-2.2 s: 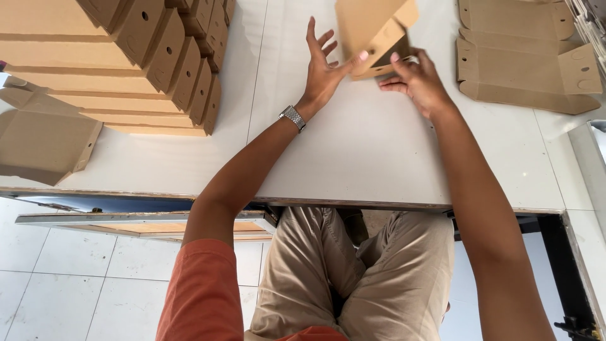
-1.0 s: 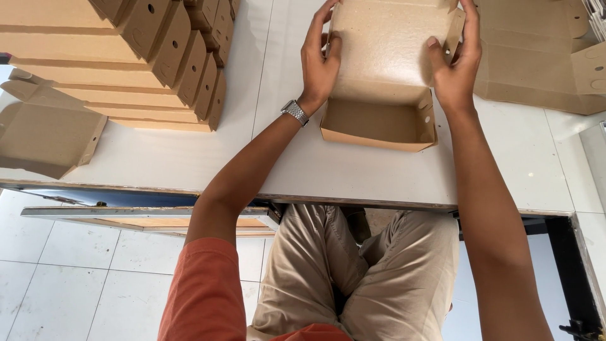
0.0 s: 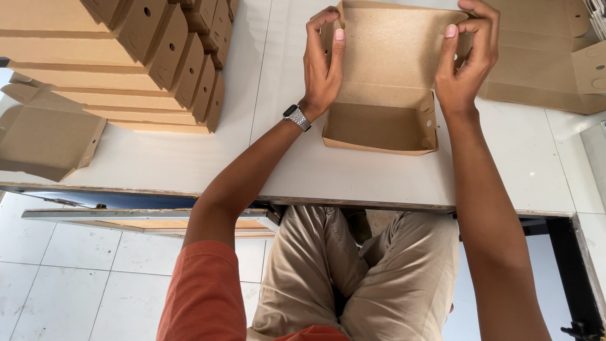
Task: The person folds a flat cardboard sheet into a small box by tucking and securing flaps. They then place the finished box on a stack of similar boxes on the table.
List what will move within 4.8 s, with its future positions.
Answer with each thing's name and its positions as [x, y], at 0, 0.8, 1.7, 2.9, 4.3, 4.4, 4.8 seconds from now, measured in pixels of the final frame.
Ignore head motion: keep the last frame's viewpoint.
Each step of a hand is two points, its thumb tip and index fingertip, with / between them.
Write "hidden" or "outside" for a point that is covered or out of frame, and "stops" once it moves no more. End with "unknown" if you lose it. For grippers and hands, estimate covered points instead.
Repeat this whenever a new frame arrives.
brown cardboard box with hinged lid: [388, 81] [389, 81] [376, 27] [343, 37] stops
left hand: [338, 33]/[337, 18] [333, 26]/[336, 2] [361, 53]/[335, 19] [377, 85]/[367, 86] [378, 70]/[365, 84] stops
right hand: [458, 26]/[454, 34] [473, 16]/[476, 15] [374, 81]/[369, 69] [394, 77]/[394, 68] [389, 74]/[394, 68] stops

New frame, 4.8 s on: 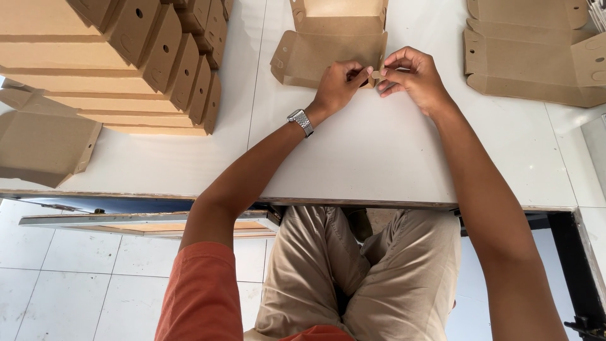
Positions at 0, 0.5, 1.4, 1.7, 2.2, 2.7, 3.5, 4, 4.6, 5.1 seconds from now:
left hand: [372, 68]/[358, 86] [371, 67]/[357, 87] [365, 80]/[371, 79] [370, 80]/[372, 78] [369, 79]/[372, 80] [374, 85]/[374, 81] [371, 83]/[374, 79] stops
right hand: [381, 72]/[385, 68] [376, 78]/[387, 65] [377, 79]/[388, 65] [378, 80]/[387, 66] [378, 82]/[387, 68] [379, 81]/[390, 68] [378, 82]/[387, 68] [377, 80]/[377, 85] [372, 80]/[374, 88] [373, 77]/[377, 83]

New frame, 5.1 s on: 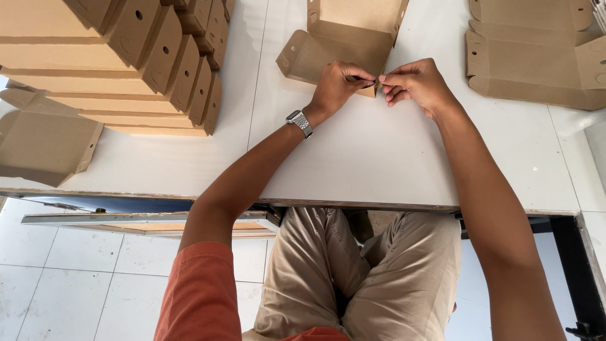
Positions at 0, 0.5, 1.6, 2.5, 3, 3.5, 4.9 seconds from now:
brown cardboard box with hinged lid: [347, 41] [348, 37] [352, 30] [390, 18] [393, 31] [359, 32] [342, 47]
left hand: [373, 81]/[376, 82] [376, 78]/[369, 91] [372, 82]/[367, 90] [333, 31]/outside [301, 38]/[336, 4] [384, 85]/[388, 64] [389, 81]/[381, 66]
right hand: [377, 79]/[381, 85] [376, 78]/[380, 85] [410, 45]/[395, 57] [490, 19]/[484, 19] [464, 14]/[463, 38] [412, 40]/[432, 71] [398, 60]/[385, 30]

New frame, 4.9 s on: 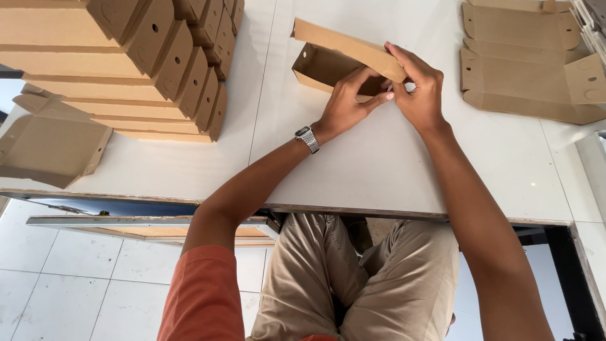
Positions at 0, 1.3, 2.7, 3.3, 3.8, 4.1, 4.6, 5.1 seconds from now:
brown cardboard box with hinged lid: [347, 62] [328, 61] [329, 60] [328, 61] [328, 64] [329, 61] [323, 68] [322, 69]
left hand: [391, 94]/[383, 80] [372, 74]/[355, 89] [377, 75]/[363, 88] [376, 73]/[364, 85] [373, 78]/[372, 84] [371, 78]/[371, 77] [369, 79]/[363, 84] [367, 79]/[362, 80]
right hand: [399, 75]/[388, 47] [385, 69]/[380, 69] [381, 71]/[384, 70] [384, 71]/[381, 65] [388, 68]/[386, 69] [385, 69]/[382, 68] [383, 68]/[389, 65] [379, 71]/[380, 77]

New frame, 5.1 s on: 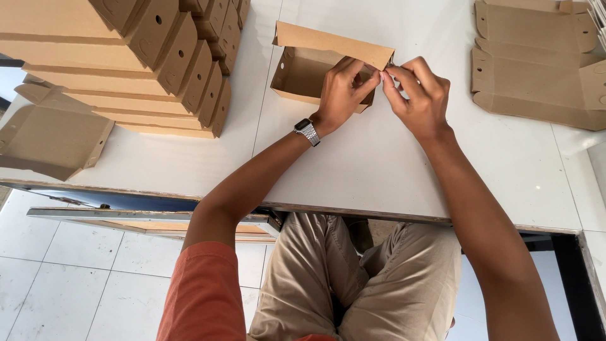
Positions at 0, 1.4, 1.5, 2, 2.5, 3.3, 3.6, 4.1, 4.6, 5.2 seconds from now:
brown cardboard box with hinged lid: [330, 63] [338, 58] [338, 58] [338, 61] [333, 60] [335, 58] [338, 58] [338, 43] [345, 45] [350, 44]
left hand: [377, 75]/[371, 76] [386, 72]/[355, 74] [386, 69]/[375, 73] [384, 76]/[376, 81] [379, 72]/[374, 72] [381, 71]/[375, 75] [382, 72]/[383, 68] [373, 57]/[363, 69] [367, 55]/[366, 65] [378, 60]/[379, 64]
right hand: [390, 67]/[391, 73] [395, 64]/[395, 66] [397, 64]/[398, 67] [398, 67]/[395, 70] [394, 65]/[391, 66] [395, 67]/[389, 68] [394, 65]/[390, 60] [380, 73]/[387, 56] [377, 76]/[387, 62] [359, 92]/[387, 55]

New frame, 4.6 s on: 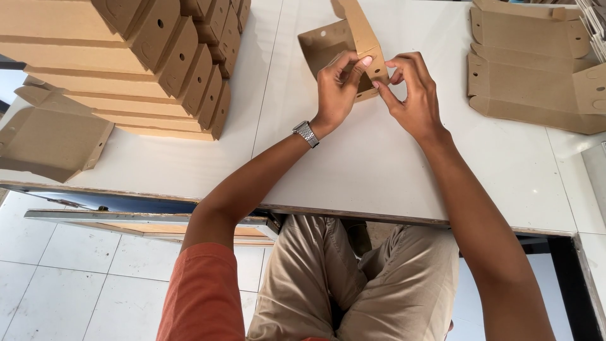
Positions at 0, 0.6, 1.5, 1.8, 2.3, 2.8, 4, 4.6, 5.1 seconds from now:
brown cardboard box with hinged lid: [346, 50] [350, 49] [398, 61] [387, 63] [380, 78] [393, 72] [508, 3] [500, 8] [472, 19]
left hand: [367, 60]/[366, 70] [378, 65]/[379, 68] [344, 49]/[346, 49] [333, 46]/[335, 36] [334, 46]/[345, 50] [345, 63]/[366, 54] outside outside outside
right hand: [377, 80]/[386, 67] [359, 96]/[386, 60] [442, 51]/[443, 75] [438, 58]/[450, 79] [433, 85]/[424, 57] [418, 89]/[445, 30] outside outside outside

